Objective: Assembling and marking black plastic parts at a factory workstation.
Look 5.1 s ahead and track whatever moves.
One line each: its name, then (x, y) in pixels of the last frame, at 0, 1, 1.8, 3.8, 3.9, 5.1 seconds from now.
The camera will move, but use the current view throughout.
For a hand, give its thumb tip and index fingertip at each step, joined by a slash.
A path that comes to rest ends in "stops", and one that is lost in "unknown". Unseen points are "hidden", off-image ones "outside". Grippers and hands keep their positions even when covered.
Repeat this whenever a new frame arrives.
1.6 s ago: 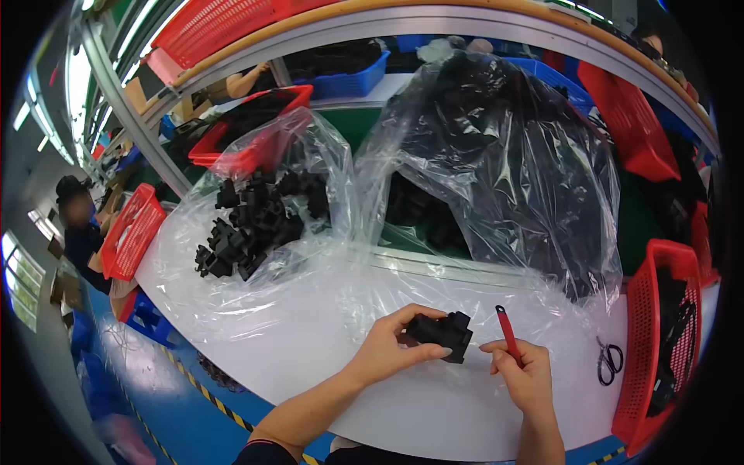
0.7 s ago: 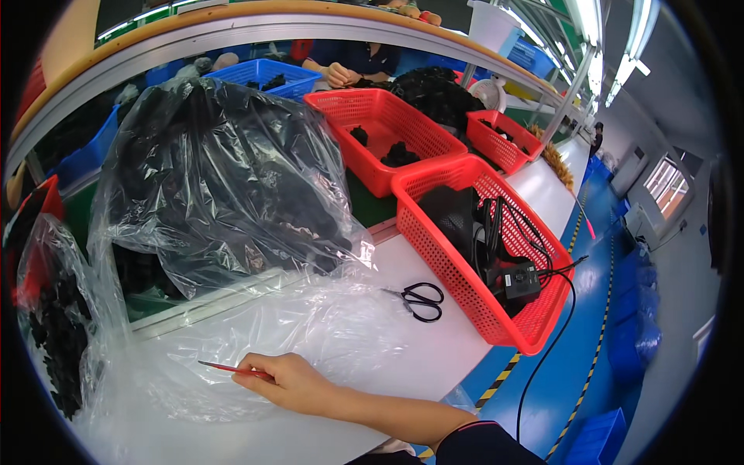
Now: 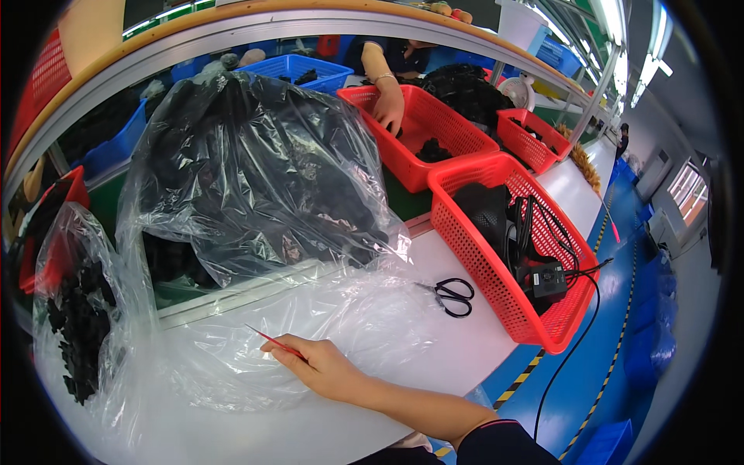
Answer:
red-handled flat blade tool: (280, 345) (262, 253) hidden (426, 291) (424, 292) (422, 299)
black plastic part: (397, 126) (397, 126) (397, 126) (428, 100) (430, 107) (385, 78)
left hand: (148, 197)/(145, 176) (139, 216)/(136, 193) (412, 151)/(420, 119) (416, 89)/(408, 95) (421, 96)/(410, 98) (378, 88)/(358, 85)
right hand: (278, 353)/(269, 346) (273, 265)/(271, 227) (416, 293)/(402, 284) (398, 309)/(407, 273) (396, 311)/(404, 275) (399, 318)/(398, 290)

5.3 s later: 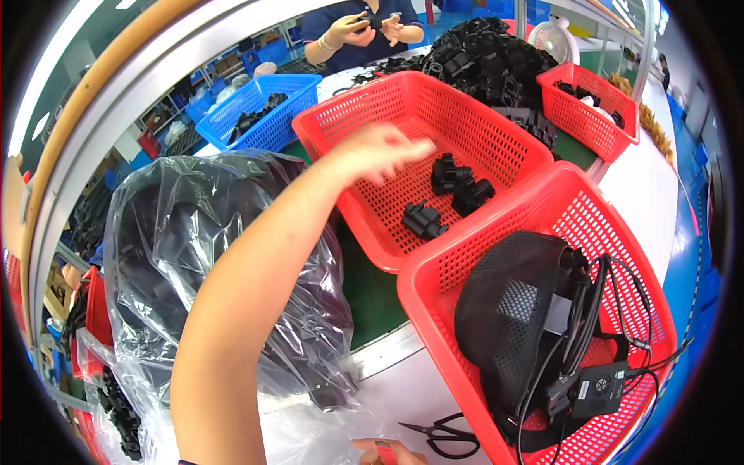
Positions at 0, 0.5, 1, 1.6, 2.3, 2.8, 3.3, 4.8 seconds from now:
red-handled flat blade tool: (385, 452) (406, 446) (414, 459) outside (413, 460) (411, 461) (410, 450) (381, 426)
black plastic part: (423, 221) (367, 209) outside outside (347, 460) outside outside (352, 459)
left hand: (427, 154)/(397, 158) (362, 236)/(331, 198) outside outside/(316, 464) outside/(296, 453) outside outside outside/(321, 461)
right hand: outside/(360, 442) (372, 459)/(383, 431) outside/(362, 458) outside outside/(367, 462) outside/(360, 458) outside/(367, 460) (374, 448)/(359, 441)

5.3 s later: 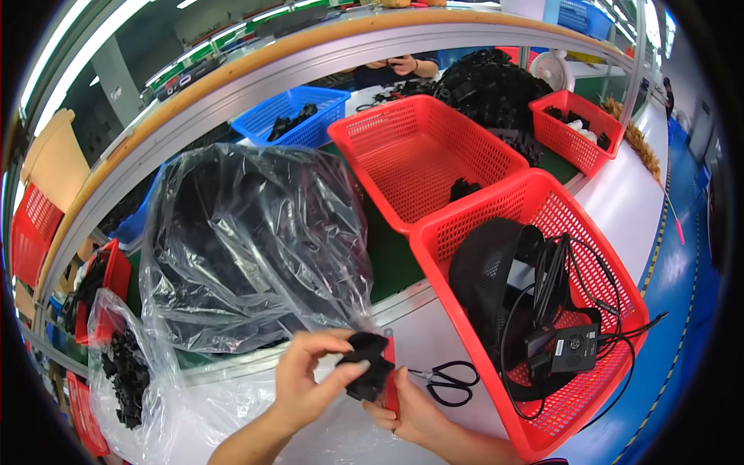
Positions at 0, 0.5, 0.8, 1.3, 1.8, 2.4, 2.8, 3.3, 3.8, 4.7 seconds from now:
red-handled flat blade tool: (389, 372) (385, 386) (391, 385) (399, 378) (438, 358) (421, 381) (429, 378) (430, 374) (434, 371) (440, 376)
black plastic part: (366, 364) (378, 150) (388, 156) (405, 168) (424, 181) (424, 181) (424, 181) hidden hidden hidden
black plastic part: (465, 189) (465, 189) (467, 193) (440, 159) (382, 349) (372, 376) (372, 383) (379, 379) (385, 375) (389, 374)
left hand: (355, 358)/(336, 335) (388, 139)/(374, 138) (474, 182)/(461, 169) (438, 159)/(424, 156) (379, 369)/(357, 355) (365, 403)/(355, 371) (361, 408)/(350, 371) (362, 394)/(350, 377) (368, 384)/(356, 371) (368, 385)/(363, 368)
right hand: (403, 365)/(364, 371) (364, 412)/(365, 383) (366, 409)/(367, 384) (376, 393)/(378, 377) (401, 395)/(420, 342) (385, 417)/(403, 353) (377, 404)/(392, 367) (378, 403)/(395, 370) (379, 399)/(399, 367) (383, 398)/(406, 365)

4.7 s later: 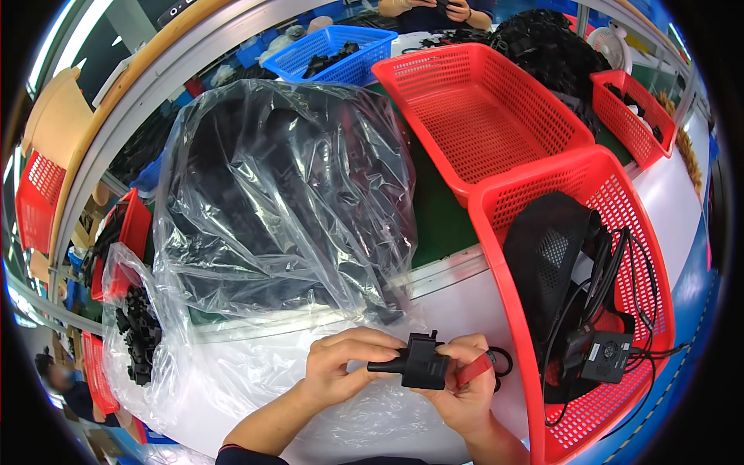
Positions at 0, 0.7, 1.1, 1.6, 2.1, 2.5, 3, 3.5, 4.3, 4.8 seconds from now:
red-handled flat blade tool: (474, 369) (455, 373) (429, 394) hidden hidden hidden hidden hidden hidden hidden
black plastic part: (418, 362) (428, 70) (424, 76) stops
left hand: (394, 372)/(391, 354) (411, 79)/(406, 83) (413, 63)/(405, 63) (412, 61)/(405, 59) (408, 60)/(399, 59) (408, 62)/(402, 62) stops
right hand: (407, 386)/(439, 352) (412, 378)/(443, 343) (391, 400)/(408, 367) (398, 403)/(400, 375) (399, 401)/(401, 373) (399, 395)/(400, 370) stops

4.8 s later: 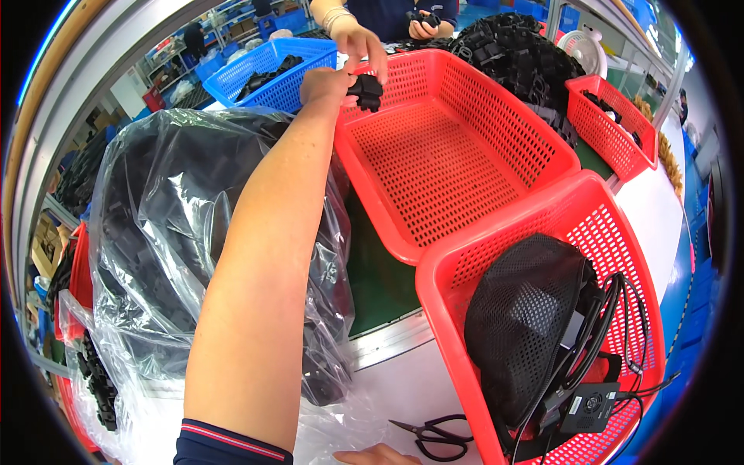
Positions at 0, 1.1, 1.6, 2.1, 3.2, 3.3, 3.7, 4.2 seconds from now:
red-handled flat blade tool: hidden outside (300, 448) (266, 425) (246, 440) (246, 438) (241, 448) outside
black plastic part: hidden hidden hidden hidden (232, 462) (233, 461) outside outside
left hand: (353, 75)/(348, 79) (361, 120)/(366, 87) (231, 448)/(241, 448) (203, 373)/(175, 352) outside/(202, 433) outside/(203, 432) outside/(186, 458) (175, 452)/(190, 458)
right hand: outside/(345, 455) outside/(340, 462) (349, 464)/(331, 457) (253, 434)/(250, 422) outside/(246, 441) outside/(247, 442) outside/(242, 452) outside

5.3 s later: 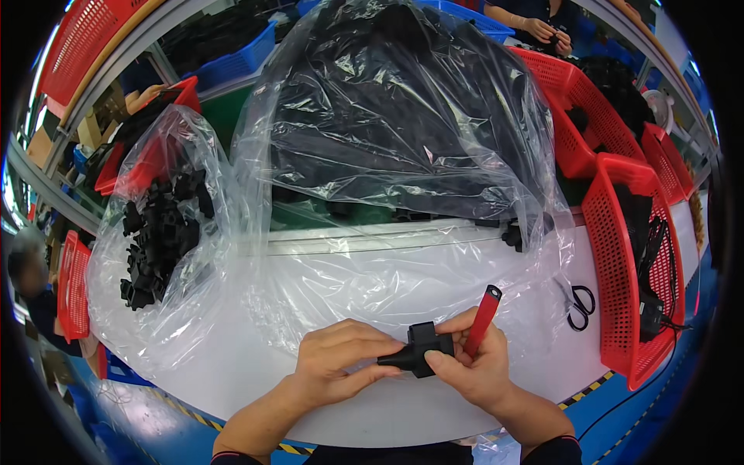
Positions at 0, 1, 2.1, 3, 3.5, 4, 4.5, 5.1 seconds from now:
red-handled flat blade tool: (481, 321) (467, 324) (462, 293) (456, 292) (457, 298) (480, 296) (469, 296) (477, 294)
black plastic part: (420, 349) (409, 330) (412, 350) (405, 348) (411, 345) (413, 337) (410, 339) (409, 349)
left hand: (397, 371)/(399, 347) (394, 353)/(380, 348) (389, 358)/(406, 336) (394, 387)/(396, 350) (391, 361)/(402, 339) (392, 358)/(396, 348) (385, 359)/(395, 350) (392, 365)/(401, 320)
right hand: (426, 363)/(439, 328) (409, 371)/(444, 320) (438, 343)/(426, 322) (430, 335)/(413, 322) (445, 324)/(431, 310) (447, 331)/(443, 313) (443, 331)/(436, 316) (446, 335)/(440, 322)

